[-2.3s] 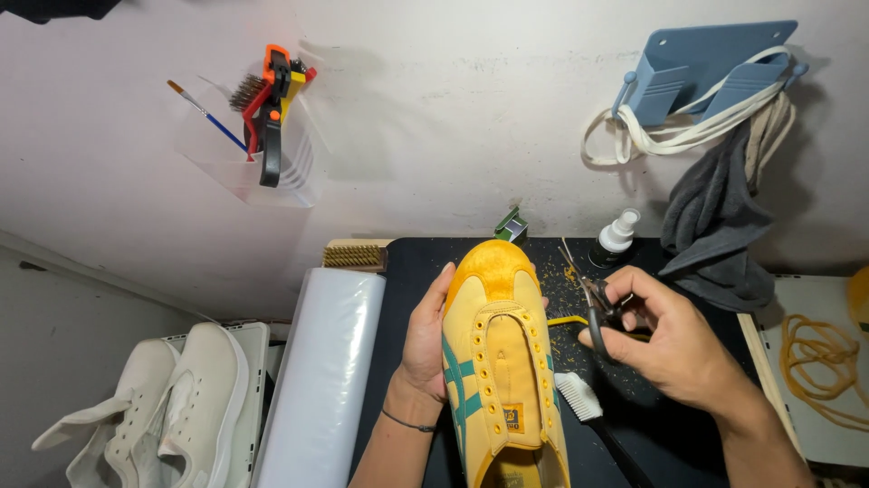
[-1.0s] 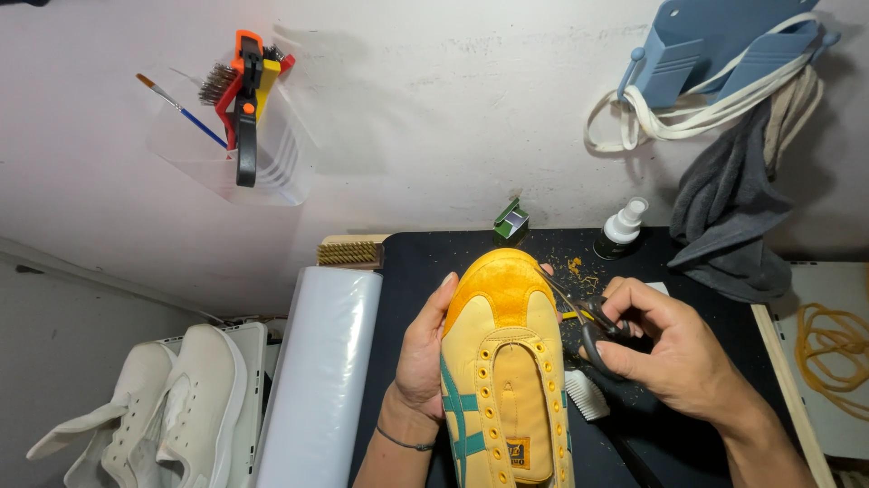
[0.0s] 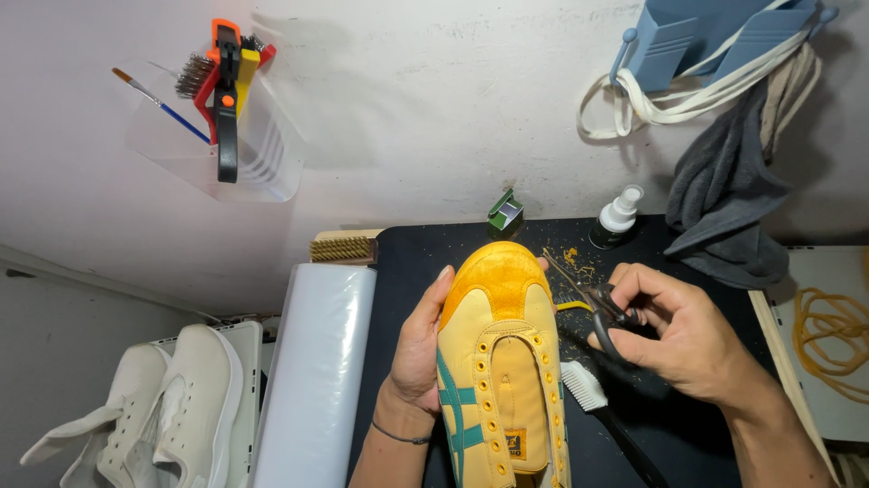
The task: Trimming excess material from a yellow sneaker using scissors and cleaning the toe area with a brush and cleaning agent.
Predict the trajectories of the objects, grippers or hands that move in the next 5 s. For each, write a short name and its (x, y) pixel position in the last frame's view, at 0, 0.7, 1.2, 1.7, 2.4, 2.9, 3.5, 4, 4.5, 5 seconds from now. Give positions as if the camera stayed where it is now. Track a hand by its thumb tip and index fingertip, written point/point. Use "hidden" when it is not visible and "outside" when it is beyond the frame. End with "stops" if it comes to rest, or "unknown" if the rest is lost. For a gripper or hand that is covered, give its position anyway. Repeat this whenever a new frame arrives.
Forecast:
yellow sneaker with green stripes: (501, 369) (503, 374) (504, 376) (506, 380) (505, 383) (506, 385) (507, 387) (506, 389) (506, 392) (509, 397)
black-handled scissors: (596, 305) (596, 314) (604, 313) (604, 315) (611, 317) (612, 321) (618, 318) (615, 321) (626, 317) (622, 329)
left hand: (454, 267)/(532, 267) (461, 274)/(524, 292) (464, 277)/(524, 295) (468, 279)/(525, 299) (471, 281)/(529, 301) (473, 283)/(531, 306) (477, 285)/(532, 307) (479, 287)/(537, 315) (482, 290)/(533, 317) (488, 296)/(540, 332)
right hand: (593, 339)/(622, 323) (605, 344)/(626, 324) (609, 342)/(632, 327) (609, 351)/(639, 329) (622, 348)/(649, 329) (621, 354)/(653, 328) (619, 350)/(658, 331) (632, 356)/(657, 334) (629, 353)/(664, 327) (639, 370)/(664, 338)

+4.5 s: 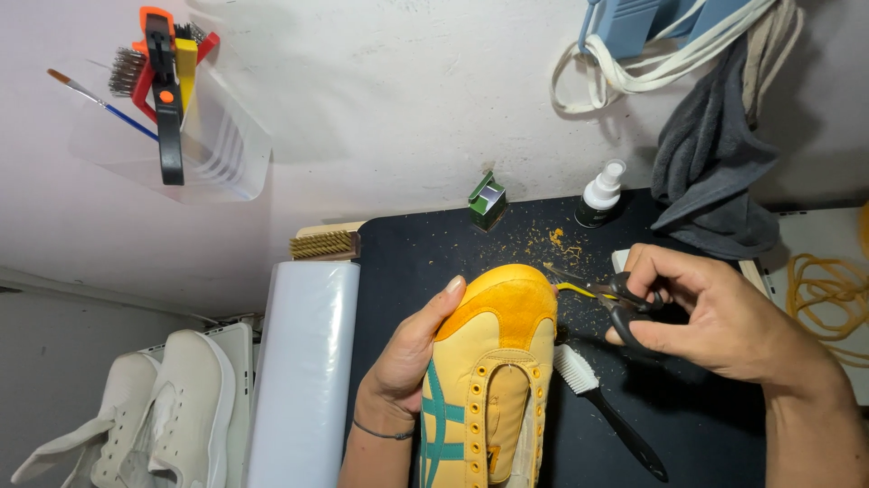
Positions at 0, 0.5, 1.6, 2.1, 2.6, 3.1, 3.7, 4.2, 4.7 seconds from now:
left hand: (459, 281)/(513, 306) (467, 287)/(521, 321) (474, 297)/(532, 334) stops
right hand: (616, 336)/(650, 307) (627, 352)/(650, 319) (634, 352)/(665, 318) (638, 332)/(669, 315) (633, 348)/(668, 312) (647, 327)/(682, 298) (657, 337)/(679, 296) (641, 313)/(675, 290) (649, 324)/(667, 293)

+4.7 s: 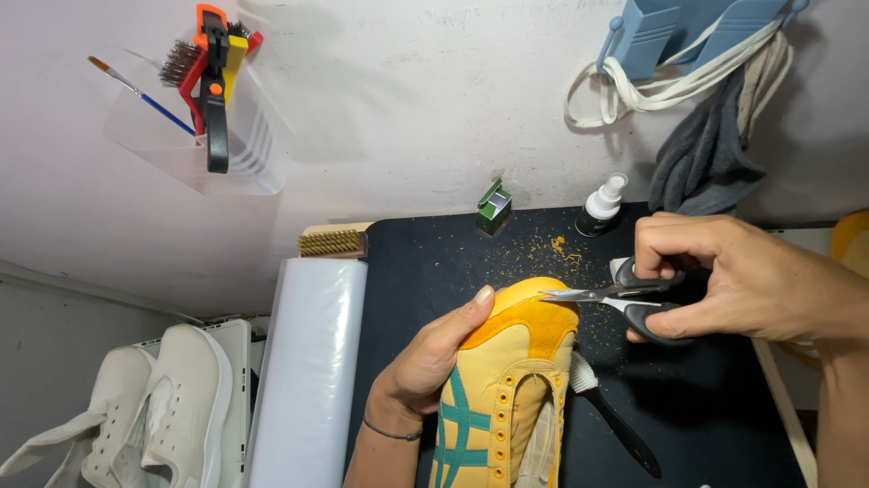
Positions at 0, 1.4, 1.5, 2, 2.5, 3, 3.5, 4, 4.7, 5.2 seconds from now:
black-handled scissors: (616, 297) (612, 292) (613, 293) (620, 281) (607, 295) (604, 290) (606, 292) (598, 286) (596, 291) (585, 283)
left hand: (489, 291)/(539, 329) (491, 289)/(556, 309) (489, 291)/(543, 328) (488, 291)/(541, 325) (490, 287)/(556, 312) (487, 294)/(536, 327) (491, 289)/(557, 310) (489, 290)/(539, 325) (491, 288)/(555, 302) (489, 292)/(534, 325)
right hand: (652, 323)/(671, 294) (638, 314)/(656, 289) (637, 314)/(659, 290) (632, 326)/(666, 285) (636, 324)/(656, 291) (629, 312)/(646, 283) (632, 315)/(648, 286) (626, 306)/(645, 280) (630, 320)/(644, 286) (609, 295)/(636, 283)

